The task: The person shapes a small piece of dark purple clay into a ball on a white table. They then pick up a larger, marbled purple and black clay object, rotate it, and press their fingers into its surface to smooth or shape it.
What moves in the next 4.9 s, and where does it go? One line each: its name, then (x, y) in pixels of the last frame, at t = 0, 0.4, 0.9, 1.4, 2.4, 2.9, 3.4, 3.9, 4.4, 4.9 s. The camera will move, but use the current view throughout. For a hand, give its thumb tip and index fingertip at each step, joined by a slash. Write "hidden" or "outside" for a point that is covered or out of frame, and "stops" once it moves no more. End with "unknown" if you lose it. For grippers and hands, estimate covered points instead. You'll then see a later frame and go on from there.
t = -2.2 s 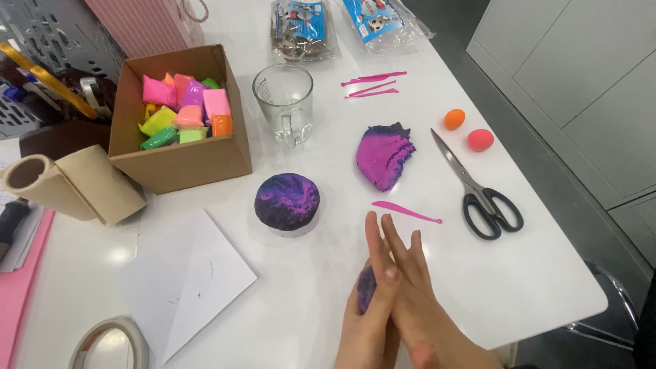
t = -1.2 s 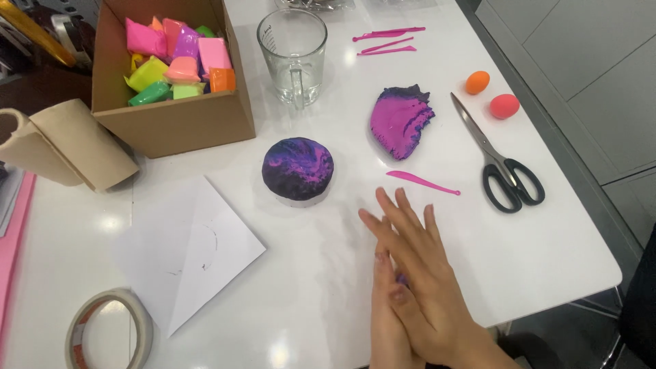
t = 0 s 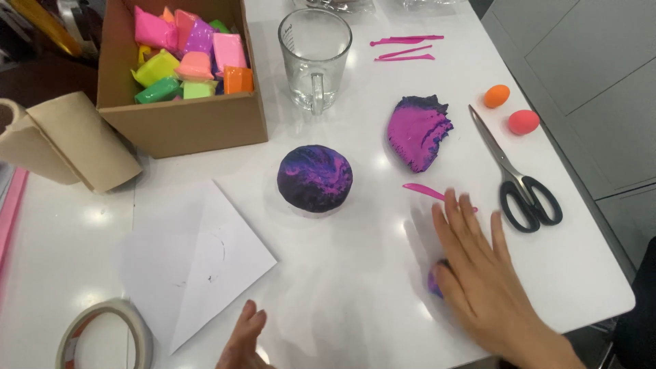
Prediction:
small dark purple clay piece: (441, 279) (429, 263) (414, 264) (398, 266) (382, 282) (445, 250) (356, 248) (356, 263) (380, 297) (383, 314)
white cylinder topped with marbled purple clay: (315, 179) (315, 179) (315, 179) (315, 179) (294, 165) (293, 152) (288, 157) (289, 154) (292, 154) (295, 157)
left hand: outside/(232, 336) (352, 323)/(318, 287) (418, 294)/(382, 249) (347, 213)/(330, 141) (315, 199)/(266, 123) (297, 182)/(248, 131) (286, 181)/(233, 146) (289, 183)/(220, 141) (288, 185)/(222, 144) (296, 191)/(234, 144)
right hand: (433, 265)/(428, 207) (416, 240)/(434, 180) (414, 267)/(395, 212) (379, 249)/(404, 188) (379, 320)/(369, 242) (454, 227)/(415, 187) (335, 252)/(350, 191) (342, 257)/(353, 199) (363, 328)/(357, 274) (385, 320)/(374, 280)

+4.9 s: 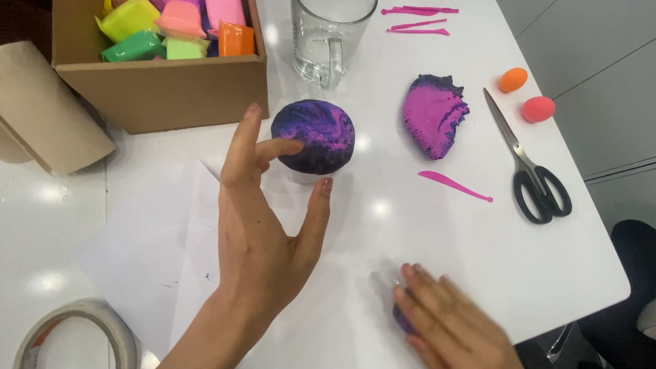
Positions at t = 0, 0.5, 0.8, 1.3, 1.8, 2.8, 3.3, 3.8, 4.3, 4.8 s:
small dark purple clay piece: (408, 316) (428, 294) (391, 307) (391, 283) (392, 251) hidden hidden hidden (400, 252) (449, 258)
left hand: (321, 181)/(253, 121) (320, 179)/(253, 120) (312, 181)/(244, 123) (131, 337)/(51, 192) (84, 320)/(37, 182) (59, 221)/outside (109, 220)/(38, 148) (109, 250)/(41, 153) (116, 245)/(34, 159) (161, 221)/(87, 151)
right hand: (408, 321)/(399, 279) (430, 286)/(411, 240) (374, 346)/(371, 276) (327, 324)/(292, 244) (381, 310)/(336, 237) (316, 305)/(289, 259) (341, 313)/(311, 254) (343, 302)/(309, 270) (375, 348)/(325, 308) (460, 297)/(426, 259)

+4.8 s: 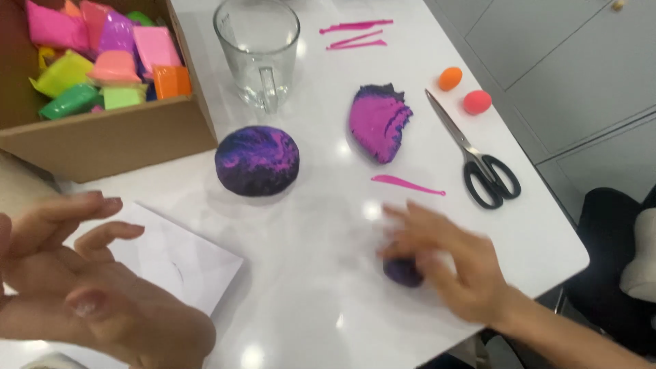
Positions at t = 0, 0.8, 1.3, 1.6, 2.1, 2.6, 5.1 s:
small dark purple clay piece: (405, 269) (414, 255) (420, 246) (483, 264) hidden hidden (391, 292)
pink plastic clay knife: (408, 184) (408, 184) (431, 199) (421, 195) stops
left hand: (89, 288)/(21, 229) (119, 280)/(69, 233) (154, 260)/(94, 225) (146, 286)/(83, 238) (174, 280)/(113, 229) (161, 246)/(178, 235) unknown
right hand: (416, 306)/(386, 273) (343, 284)/(321, 214) (402, 191)/(348, 159) (472, 148)/(375, 146) (326, 284)/(306, 209) (323, 319)/(287, 243) (323, 240)/(315, 190)

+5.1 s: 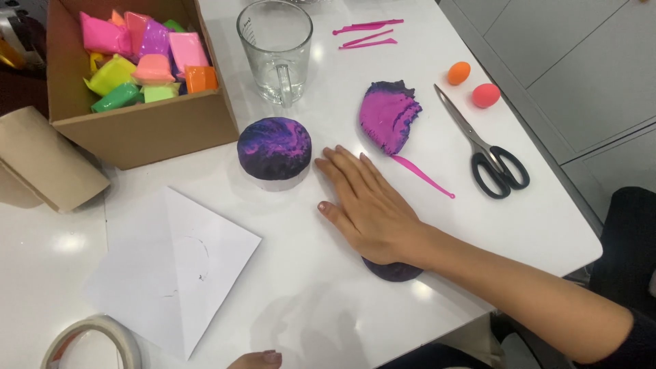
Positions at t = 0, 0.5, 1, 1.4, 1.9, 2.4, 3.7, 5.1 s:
small dark purple clay piece: (393, 263) (369, 251) (387, 263) (369, 239) (381, 254) stops
white cylinder topped with marbled purple clay: (275, 153) (275, 153) (275, 153) (275, 153) (275, 153) (291, 141) (408, 238) hidden
right hand: (325, 205)/(319, 163) (327, 251)/(319, 180) (354, 245)/(340, 171) (341, 242)/(342, 170) (267, 210)/(280, 71) (278, 165)/(269, 95) (383, 276)/(375, 216) outside/(543, 127)

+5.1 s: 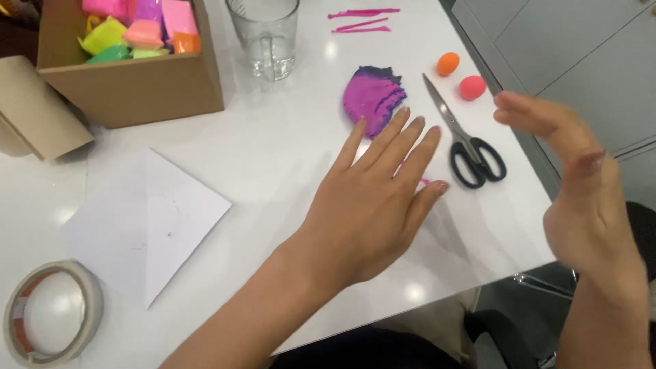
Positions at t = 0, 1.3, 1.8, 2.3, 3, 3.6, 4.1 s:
left hand: (440, 188)/(429, 134) (420, 184)/(417, 152) (428, 181)/(430, 137) (189, 156)/(156, 76) (50, 292)/(8, 283) (302, 249)/(274, 199) (380, 220)/(326, 177)
right hand: (602, 158)/(505, 105) (586, 173)/(494, 154) (580, 170)/(491, 154) (498, 133)/(429, 89) (327, 107)/(301, 81) (445, 119)/(377, 111) (409, 180)/(376, 163)

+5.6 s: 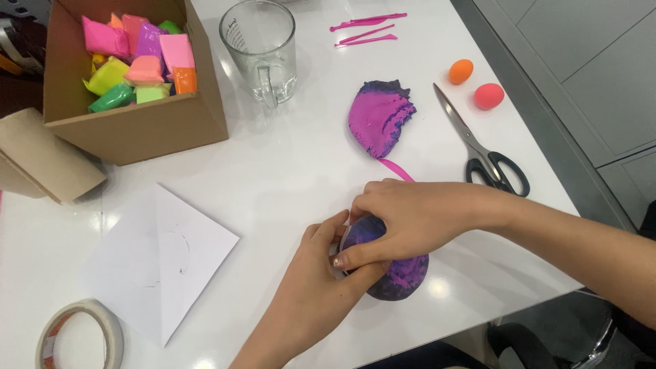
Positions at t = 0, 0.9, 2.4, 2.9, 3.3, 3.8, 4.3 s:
small dark purple clay piece: hidden hidden (423, 316) (379, 301) (364, 309) (390, 323) (400, 310)
white cylinder topped with marbled purple clay: (383, 257) (385, 259) (376, 349) (343, 341) (326, 335) (335, 320) (342, 312)
left hand: (382, 263)/(371, 221) (392, 289)/(358, 221) unknown
right hand: (340, 263)/(366, 241) (355, 282)/(349, 251) (444, 360)/(444, 341) (478, 303)/(397, 217) (375, 270)/(316, 258) (384, 306)/(362, 287) (457, 323)/(355, 159)

